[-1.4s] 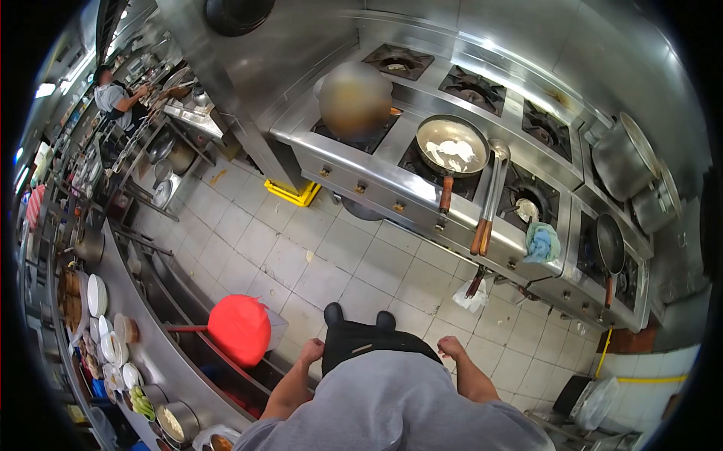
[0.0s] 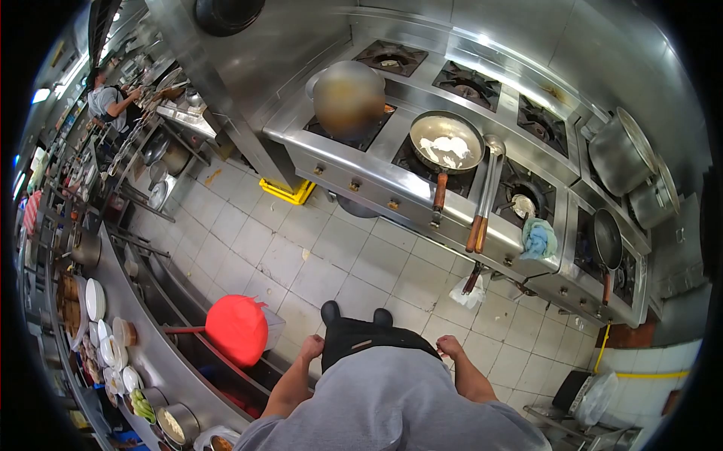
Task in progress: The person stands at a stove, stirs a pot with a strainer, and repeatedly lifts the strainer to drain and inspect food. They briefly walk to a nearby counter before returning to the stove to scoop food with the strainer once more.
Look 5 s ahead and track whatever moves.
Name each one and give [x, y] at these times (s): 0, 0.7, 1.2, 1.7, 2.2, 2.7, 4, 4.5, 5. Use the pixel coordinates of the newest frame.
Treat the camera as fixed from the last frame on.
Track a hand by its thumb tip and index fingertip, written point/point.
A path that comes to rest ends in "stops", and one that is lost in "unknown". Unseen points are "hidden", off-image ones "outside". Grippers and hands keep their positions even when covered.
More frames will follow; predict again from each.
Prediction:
left hand: [322, 342]/[323, 343] [322, 345]/[323, 346] [322, 344]/[322, 345] [353, 324]/[354, 324] [390, 325]/[392, 333] [394, 326]/[394, 335] [413, 370]/[423, 359] [415, 360]/[425, 346] [413, 378]/[434, 346]
right hand: [437, 344]/[436, 343] [437, 343]/[436, 342] [437, 345]/[437, 344] [408, 324]/[413, 330] [374, 342]/[393, 343] [376, 346]/[394, 345] [411, 369]/[398, 362] [428, 355]/[393, 351] [445, 348]/[405, 361]

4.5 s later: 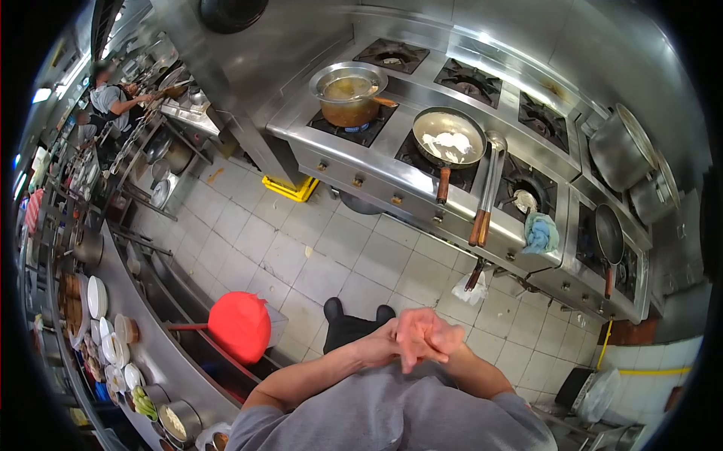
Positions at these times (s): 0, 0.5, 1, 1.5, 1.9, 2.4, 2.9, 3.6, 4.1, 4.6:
left hand: [422, 348]/[431, 334] [421, 365]/[441, 334] [428, 366]/[437, 344] [429, 361]/[440, 341] [407, 312]/[424, 326] [396, 331]/[395, 339] [397, 326]/[410, 352] [389, 323]/[415, 346] [414, 329]/[429, 346] [409, 333]/[422, 342]
right hand: [436, 340]/[401, 337] [453, 333]/[413, 347] [441, 359]/[411, 371] [436, 362]/[444, 365] [416, 329]/[412, 340] [413, 354]/[370, 336] [405, 358]/[368, 344] [409, 358]/[386, 338] [402, 359]/[384, 333] [386, 355]/[383, 346]

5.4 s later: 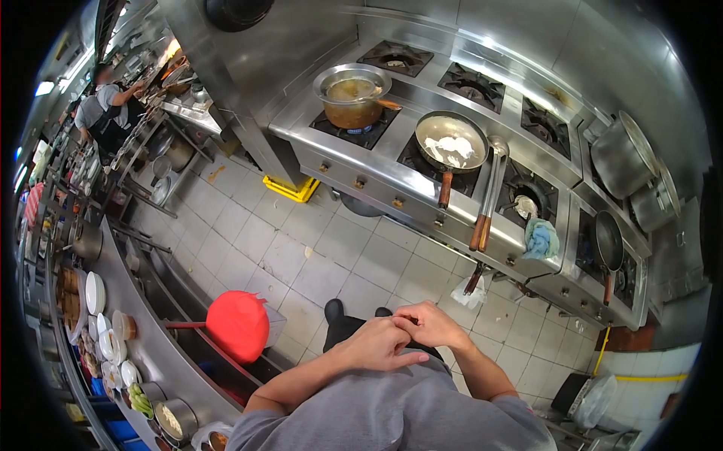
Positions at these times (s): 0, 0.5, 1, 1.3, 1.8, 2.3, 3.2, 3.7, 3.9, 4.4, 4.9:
left hand: [421, 359]/[390, 352] [420, 355]/[413, 341] [424, 350]/[418, 338] [422, 339]/[420, 325] [412, 324]/[419, 288] [415, 329]/[423, 291] [410, 334]/[431, 308] [404, 321]/[407, 329] [409, 324]/[400, 350] [420, 345]/[402, 372] [383, 308]/[391, 331]
right hand: [397, 322]/[397, 323] [407, 317]/[402, 321] [409, 313]/[406, 310] [412, 309]/[410, 304] [433, 280]/[408, 288] [437, 279]/[417, 302] [412, 312]/[401, 336] [405, 319]/[414, 288] [406, 332]/[410, 296] [404, 361]/[393, 328] [425, 343]/[444, 341]

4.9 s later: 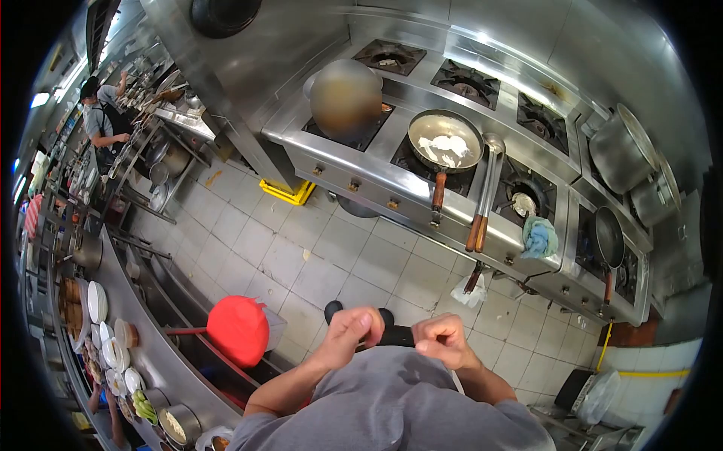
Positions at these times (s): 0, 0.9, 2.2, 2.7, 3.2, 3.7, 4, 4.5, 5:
wire mesh strainer with wooden handle: [355, 96] [355, 96] [355, 96] [355, 96] [355, 96] [355, 96] [355, 96] [339, 94] [336, 94]
left hand: [369, 320]/[380, 341] [400, 309]/[418, 318] [390, 318]/[383, 338] [387, 320]/[397, 331] [387, 313]/[388, 330] [380, 312]/[375, 326] [327, 315]/[320, 320] [288, 298]/[283, 295] [268, 288]/[265, 287]
right hand: [414, 353]/[433, 351] [375, 350]/[388, 352] [360, 352]/[371, 351] [370, 346]/[376, 344] [366, 349]/[375, 346] [366, 344]/[378, 342] [357, 266]/[360, 263] [370, 101]/[378, 100] [350, 107]/[349, 109]

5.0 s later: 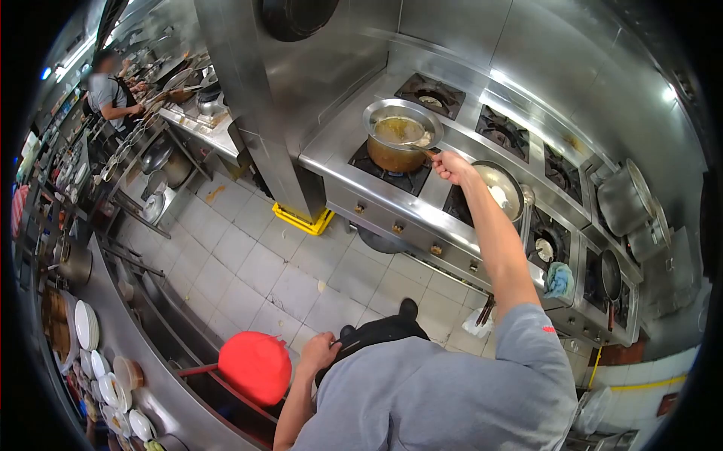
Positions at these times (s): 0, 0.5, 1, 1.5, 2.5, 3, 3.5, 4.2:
wire mesh strainer with wooden handle: [409, 138] [433, 112] [421, 129] [409, 135] [410, 126] [420, 113] [413, 129] [407, 134]
left hand: [339, 345]/[332, 342] [341, 345]/[335, 346] [321, 360]/[317, 362] [307, 376]/[308, 379] [301, 369]/[302, 372] [304, 365]/[305, 368] [302, 371]/[304, 373] [294, 361]/[295, 364]
right hand: [435, 159]/[433, 161] [465, 146]/[466, 136] [453, 134]/[457, 141] [435, 146]/[439, 155] [437, 156]/[437, 154] [459, 151]/[458, 142] [439, 133]/[442, 138] [430, 153]/[428, 158]

